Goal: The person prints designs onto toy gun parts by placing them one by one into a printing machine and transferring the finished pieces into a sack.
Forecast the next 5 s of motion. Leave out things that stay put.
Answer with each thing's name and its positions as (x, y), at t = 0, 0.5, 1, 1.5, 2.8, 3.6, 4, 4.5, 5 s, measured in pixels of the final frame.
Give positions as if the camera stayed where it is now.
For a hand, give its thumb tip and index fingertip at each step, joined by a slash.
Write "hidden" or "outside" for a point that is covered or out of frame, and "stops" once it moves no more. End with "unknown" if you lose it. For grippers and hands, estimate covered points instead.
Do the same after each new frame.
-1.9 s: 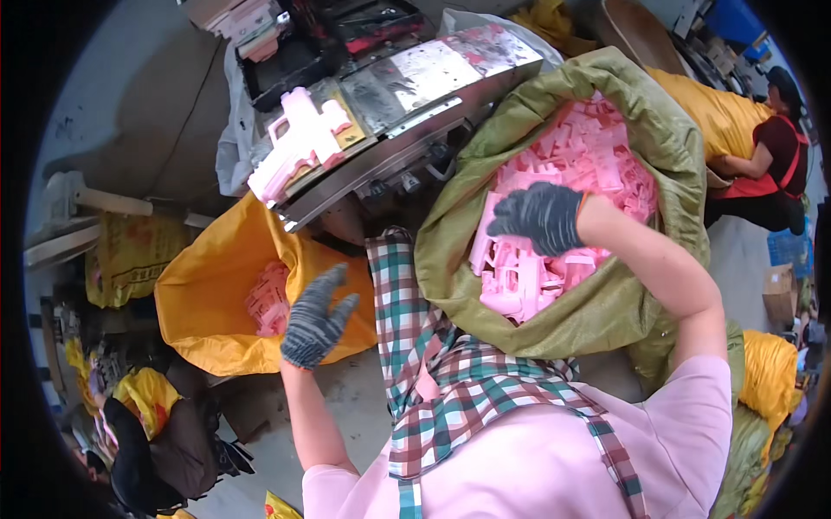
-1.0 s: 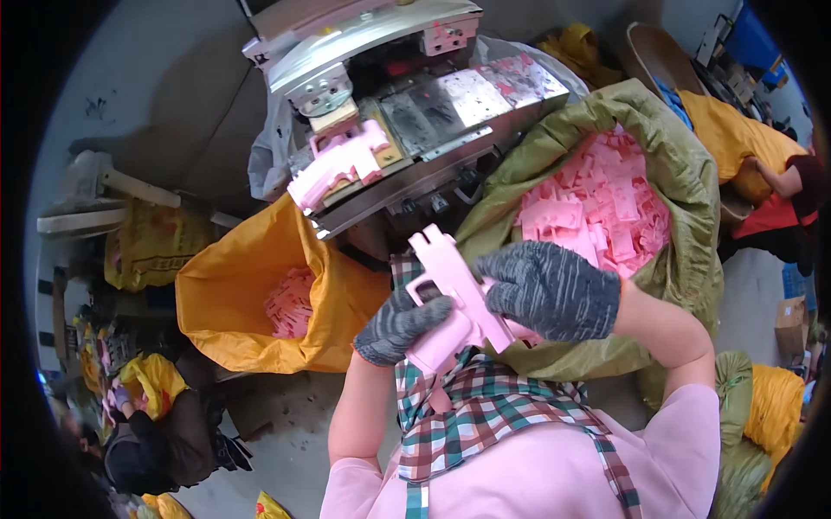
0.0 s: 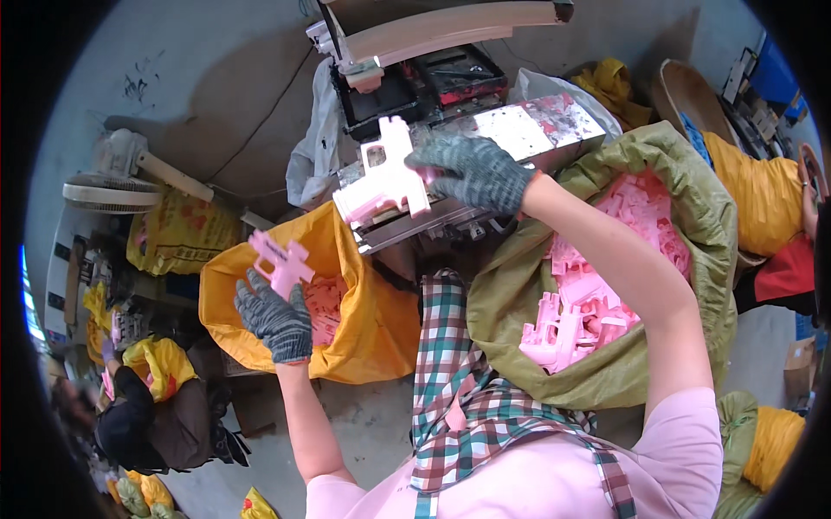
pink toy gun: hidden hidden hidden (519, 266) (392, 175) (399, 179) (399, 179) (398, 172) (281, 281)
pink toy gun: hidden hidden hidden (543, 334) (543, 334) (524, 295) (502, 282) (499, 211) (391, 171)
left hand: (296, 288)/(251, 271) (403, 313)/(395, 274) (506, 354)/(510, 327) (490, 305)/(490, 286) (313, 306)/(278, 279) (482, 344)/(466, 284) (483, 309)/(472, 264) (390, 201)/(365, 156) (291, 309)/(249, 287)
right hand: (434, 182)/(416, 160) (561, 335)/(535, 329) (543, 322)/(544, 316) (556, 276)/(552, 238) (447, 202)/(439, 189) (534, 294)/(526, 273) (544, 309)/(528, 280) (543, 239)/(544, 197) (428, 172)/(413, 151)

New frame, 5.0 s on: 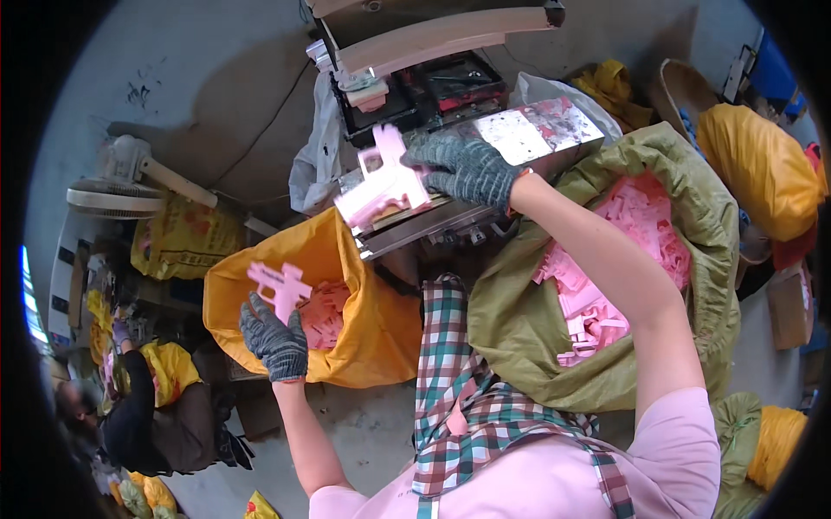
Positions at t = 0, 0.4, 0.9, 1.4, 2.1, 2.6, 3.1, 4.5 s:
pink toy gun: (387, 179) (387, 179) (387, 179) (387, 179) (394, 179) (287, 293) hidden hidden
pink toy gun: hidden hidden (529, 295) (492, 272) (496, 212) (390, 181) (381, 178) (394, 182)
left hand: (293, 316)/(251, 294) (365, 313)/(341, 278) (513, 333)/(500, 280) (448, 288)/(459, 280) (378, 205)/(356, 167) (296, 309)/(255, 286) (396, 307)/(381, 273) (389, 210)/(358, 163)
right hand: (424, 179)/(409, 159) (568, 246)/(554, 241) (542, 289)/(543, 271) (542, 289)/(529, 271) (549, 248)/(544, 195) (426, 179)/(407, 155) (579, 278)/(575, 232) (557, 280)/(551, 236)

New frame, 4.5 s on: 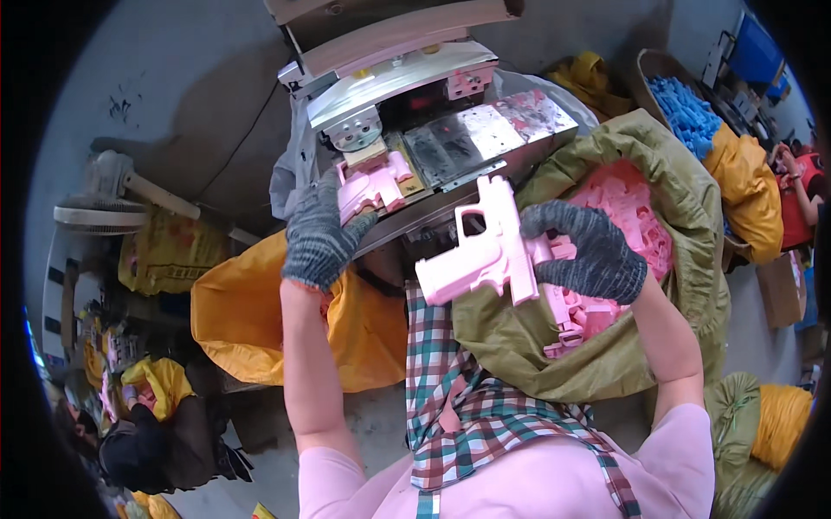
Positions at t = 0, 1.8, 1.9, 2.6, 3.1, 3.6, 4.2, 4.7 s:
pink toy gun: (487, 250) (392, 184) (392, 184) (392, 184) (379, 204) hidden hidden hidden
pink toy gun: hidden (468, 295) (465, 298) (502, 319) (478, 245) (368, 182) (383, 181) (383, 181)
left hand: (367, 212)/(335, 168) (472, 326)/(465, 302) (456, 322)/(458, 304) (355, 247)/(329, 219) (355, 255)/(335, 216) (299, 329)/(259, 303) (382, 330)/(371, 293) (445, 340)/(442, 293)
right hand: (538, 273)/(529, 229) (495, 356)/(476, 339) (497, 352)/(478, 335) (526, 340)/(506, 304) (517, 278)/(506, 226) (405, 179)/(388, 157) (606, 230)/(584, 210) (555, 259)/(562, 247)

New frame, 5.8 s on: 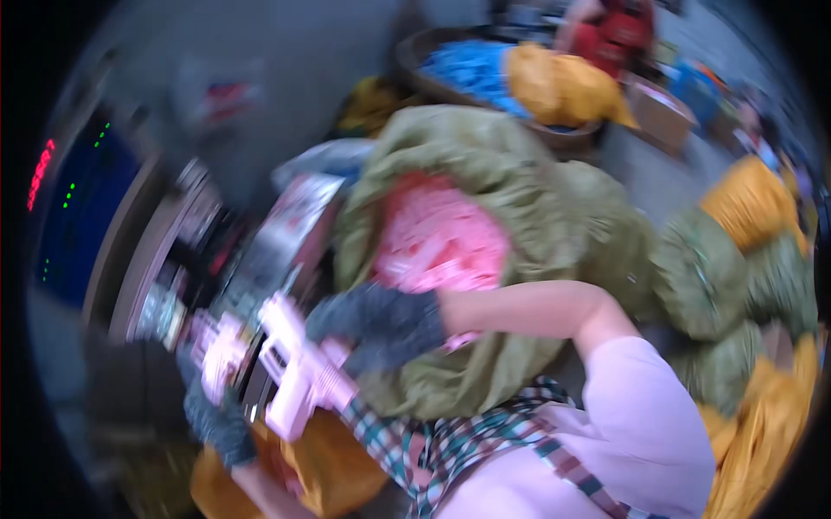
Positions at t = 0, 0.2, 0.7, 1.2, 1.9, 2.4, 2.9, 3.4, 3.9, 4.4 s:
pink toy gun: (218, 350) (243, 369) hidden hidden hidden hidden hidden hidden hidden hidden
pink toy gun: (301, 367) (282, 340) (226, 350) (227, 350) (227, 350) (227, 350) (240, 383) hidden hidden hidden
pink toy gun: hidden hidden hidden hidden (373, 428) (328, 364) (277, 346) (226, 349) stops
left hand: (225, 385)/(201, 368) (274, 411)/(242, 405) (279, 477)/(241, 477) (319, 437)/(301, 425) (400, 416)/(386, 399) (254, 386)/(215, 382) (265, 420)/(234, 411) (284, 465)/(244, 462) (318, 435)/(284, 420) (356, 423)/(327, 400)
right hand: (351, 362)/(316, 337) (338, 332)/(298, 302) (255, 324)/(233, 317) (453, 259)/(417, 244) (372, 404)/(361, 400) (373, 369)/(341, 346) (324, 341)/(287, 318) (279, 329)/(259, 312) (507, 213)/(495, 181) (480, 313)/(437, 308)

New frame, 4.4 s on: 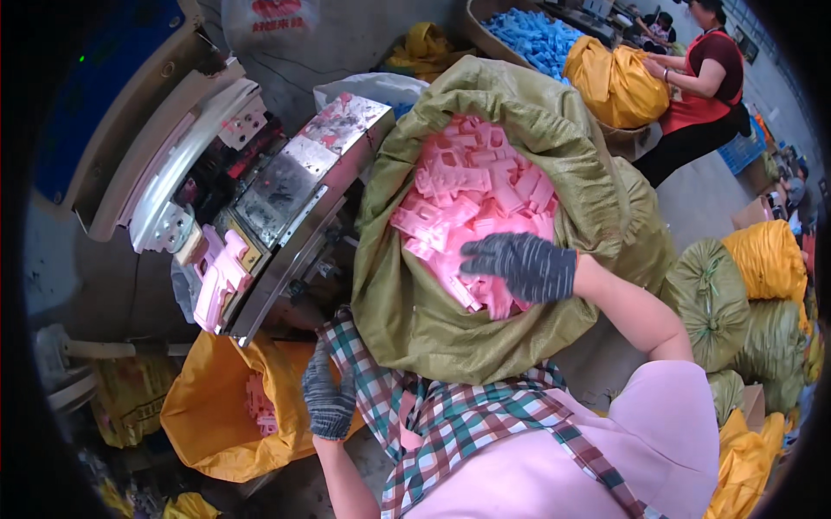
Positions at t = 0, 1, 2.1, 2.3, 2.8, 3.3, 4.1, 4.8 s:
pink toy gun: hidden (348, 258) (221, 273) (221, 273) (221, 273) (223, 267) hidden hidden
pink toy gun: hidden (434, 327) (434, 327) (423, 330) (349, 337) (299, 284) (220, 274) (220, 274)
left hand: (347, 371)/(321, 341) (228, 308)/(190, 294) (282, 390)/(247, 372) (318, 374)/(284, 349) (375, 362)/(338, 331) (236, 295)/(196, 279) (260, 418)/(220, 412) (370, 376)/(351, 350)
right hand: (506, 279)/(464, 263) (413, 259)/(390, 228) (425, 301)/(402, 270) (452, 320)/(426, 299) (394, 354)/(361, 328) (377, 281)/(343, 231) (283, 246)/(268, 229) (475, 230)/(465, 192)

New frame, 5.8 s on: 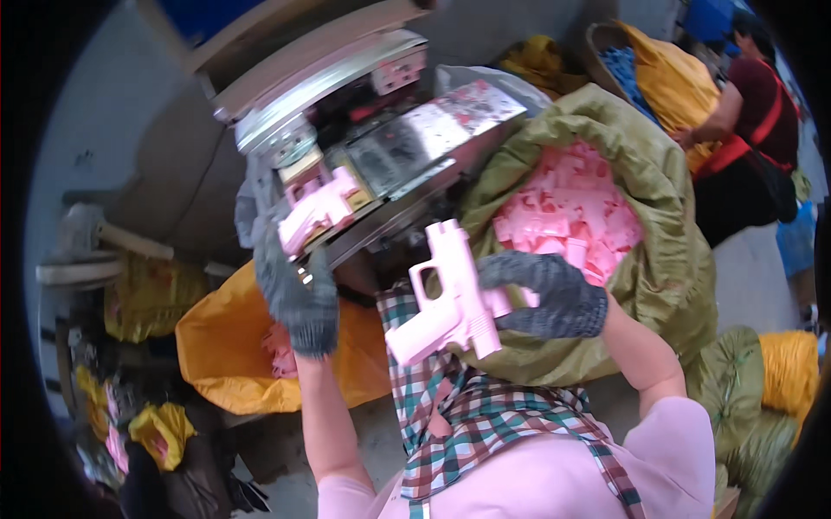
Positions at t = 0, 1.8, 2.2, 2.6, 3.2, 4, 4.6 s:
pink toy gun: (451, 301) (316, 205) (316, 205) (323, 200) (242, 328) hidden hidden
pink toy gun: hidden (425, 328) (417, 331) (426, 328) (328, 207) (308, 205) (308, 205)
left hand: (317, 253)/(288, 231) (414, 329)/(414, 309) (384, 319)/(391, 306) (303, 234)/(277, 192) (255, 355)/(213, 340) (324, 343)/(303, 319) (420, 338)/(409, 305)
right hand: (501, 323)/(484, 279) (465, 340)/(452, 289) (474, 337)/(459, 319) (485, 339)/(472, 309) (362, 203)/(344, 192) (617, 226)/(631, 203) (545, 257)/(541, 216)

